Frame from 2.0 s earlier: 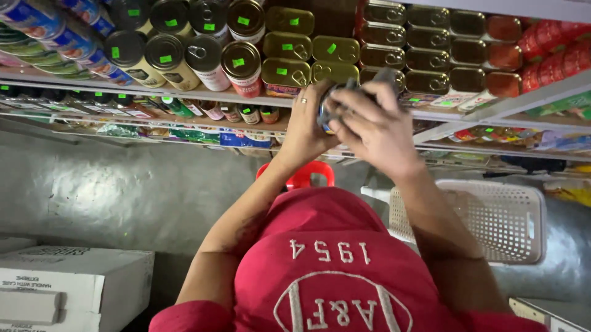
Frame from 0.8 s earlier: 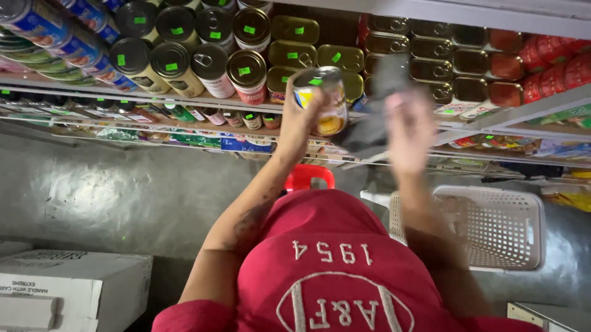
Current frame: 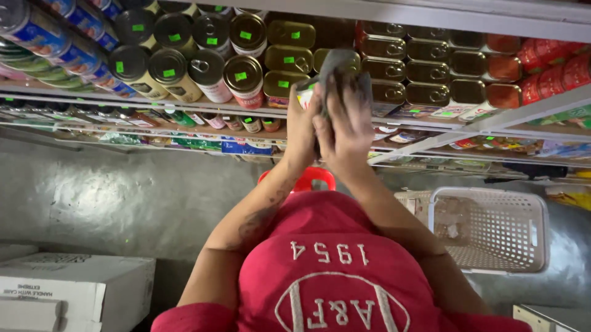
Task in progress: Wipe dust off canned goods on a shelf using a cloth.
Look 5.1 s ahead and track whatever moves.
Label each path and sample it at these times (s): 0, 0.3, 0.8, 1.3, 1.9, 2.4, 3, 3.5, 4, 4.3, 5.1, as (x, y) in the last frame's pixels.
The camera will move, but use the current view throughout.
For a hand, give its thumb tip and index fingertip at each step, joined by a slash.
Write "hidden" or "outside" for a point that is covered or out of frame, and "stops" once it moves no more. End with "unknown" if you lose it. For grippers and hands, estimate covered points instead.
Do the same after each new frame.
blue, white and yellow pull-tab can: (309, 97) (338, 100) (324, 92) (319, 81) (322, 91) (337, 94) (336, 104) (323, 90) (322, 83) (334, 99) (338, 95)
gray cleaning cloth: (344, 78) (353, 152) (341, 101) (336, 112) (339, 111) (354, 136) (356, 147) (345, 93) (337, 108) (350, 139) (356, 134)
left hand: (326, 87)/(316, 82) (335, 90)/(320, 59) (334, 90)/(325, 70) (332, 88)/(301, 64) (328, 91)/(306, 71) (328, 84)/(316, 55) (327, 85)/(319, 57) (325, 85)/(318, 70) (338, 88)/(317, 68) (336, 94)/(325, 58) (332, 79)/(314, 57)
right hand: (328, 109)/(336, 89) (358, 82)/(333, 83) (355, 88)/(352, 76) (340, 96)/(341, 82) (352, 86)/(347, 79) (361, 82)/(334, 76) (364, 82)/(359, 65) (348, 91)/(351, 75) (345, 88)/(342, 82) (360, 69)/(338, 68) (356, 57)/(337, 70)

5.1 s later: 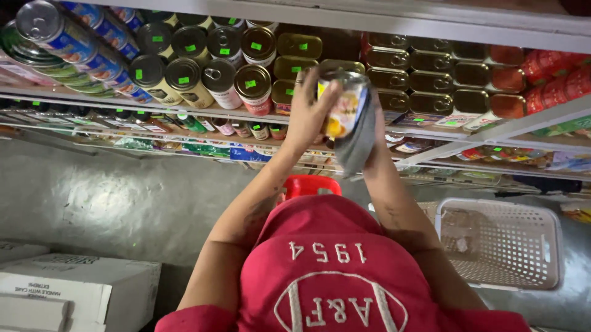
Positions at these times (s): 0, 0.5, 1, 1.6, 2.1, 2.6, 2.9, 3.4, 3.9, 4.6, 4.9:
blue, white and yellow pull-tab can: (342, 103) (333, 108) (316, 88) (327, 104) (325, 106) (326, 100) (337, 87) (320, 99) (325, 105) (333, 103) (335, 86)
gray cleaning cloth: (358, 140) (344, 101) (340, 105) (354, 80) (386, 80) (350, 116) (358, 114) (350, 109) (343, 86) (355, 117) (356, 109)
left hand: (335, 87)/(319, 67) (314, 80)/(316, 76) (303, 55)/(337, 69) (318, 84)/(327, 80) (304, 89)/(297, 87) (327, 93)/(314, 77) (340, 98)/(302, 84) (313, 85)/(316, 81) (326, 102)/(312, 78) (346, 117)/(328, 70) (340, 109)/(309, 59)
right hand: (359, 67)/(341, 79) (353, 78)/(340, 80) (317, 128)/(336, 101) (374, 75)/(382, 59) (408, 50)/(418, 47) (358, 80)/(353, 63) (365, 83)/(368, 73) (360, 81)/(364, 78) (356, 64)/(352, 54) (364, 87)/(353, 73) (364, 93)/(353, 85)

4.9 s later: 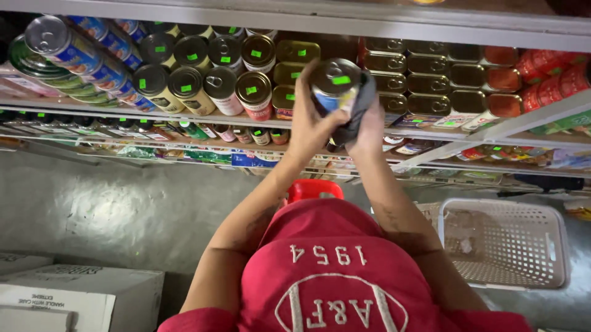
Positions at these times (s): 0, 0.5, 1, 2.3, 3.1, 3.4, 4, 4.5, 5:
blue, white and yellow pull-tab can: (335, 89) (336, 109) (336, 106) (332, 102) (350, 104) (327, 101) (341, 104) (351, 111) (350, 106)
gray cleaning cloth: (356, 111) (352, 139) (360, 94) (351, 92) (345, 139) (354, 83) (365, 94) (349, 152) (349, 85)
left hand: (341, 110)/(309, 63) (345, 116)/(329, 66) (345, 113)/(326, 82) (357, 130)/(329, 81) (352, 125)/(336, 71) (343, 109)/(325, 78) (363, 113)/(330, 78) (367, 143)/(349, 82) (354, 111)/(328, 66)
right hand: (363, 94)/(352, 87) (356, 99)/(346, 99) (365, 81)/(351, 78) (351, 99)/(349, 103) (371, 94)/(352, 89) (356, 104)/(347, 85) (375, 90)/(364, 83) (354, 129)/(359, 114) (346, 117)/(347, 114)

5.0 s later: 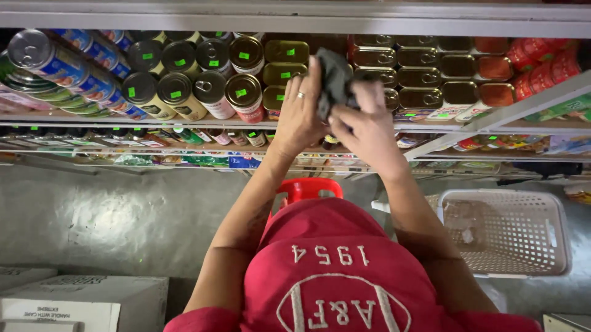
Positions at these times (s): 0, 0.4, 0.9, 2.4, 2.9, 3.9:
blue, white and yellow pull-tab can: (336, 104) (335, 99) (305, 91) outside outside outside
gray cleaning cloth: (334, 83) (365, 64) (341, 79) outside outside outside
left hand: (342, 109)/(311, 65) (358, 122)/(301, 53) (318, 80)/(291, 69) (587, 23)/outside outside outside
right hand: (333, 115)/(334, 112) (368, 95)/(362, 79) (332, 104)/(334, 98) outside outside outside

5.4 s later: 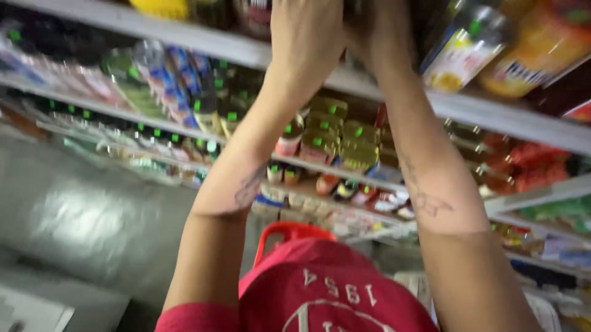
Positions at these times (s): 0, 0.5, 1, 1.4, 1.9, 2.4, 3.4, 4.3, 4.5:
gray cleaning cloth: hidden (428, 143) (374, 147) (368, 137) (362, 153) (339, 135) (355, 180) (351, 166) (355, 133)
red and white labeled can: hidden (395, 106) (339, 166) (348, 168) (351, 169) (331, 161) (349, 149) (340, 144) (338, 154)
right hand: outside (392, 125)/(420, 89) (368, 156)/(366, 158) (364, 151)/(370, 137) (369, 134)/(365, 150) (343, 141)/(337, 131) (371, 143)/(358, 147) (356, 146)/(358, 137) (358, 145)/(363, 119)

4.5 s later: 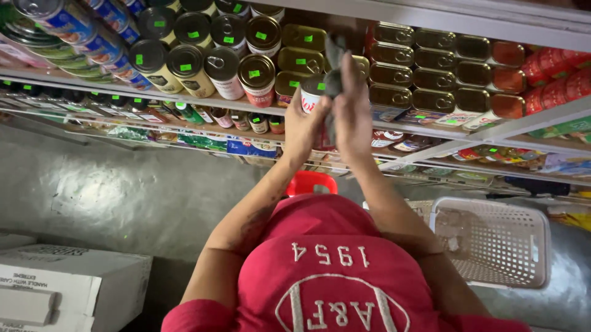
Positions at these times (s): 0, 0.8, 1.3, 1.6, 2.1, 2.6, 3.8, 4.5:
gray cleaning cloth: (333, 78) (334, 86) (336, 149) (342, 86) (346, 129) (335, 78) (336, 129) (340, 131)
red and white labeled can: (318, 106) (318, 101) (325, 105) (319, 95) (333, 98) (332, 110) (323, 86) (335, 85)
left hand: (335, 96)/(323, 87) (329, 97)/(318, 75) (329, 136)/(312, 80) (300, 78)/(288, 78) (358, 115)/(329, 68) (344, 127)/(328, 82) (313, 71)/(295, 46) (332, 96)/(314, 45)
right hand: (339, 94)/(343, 56) (348, 82)/(334, 58) (360, 81)/(348, 101) (344, 103)/(358, 60) (359, 82)/(349, 86) (341, 77)/(338, 78) (351, 81)/(331, 79) (364, 82)/(334, 79)

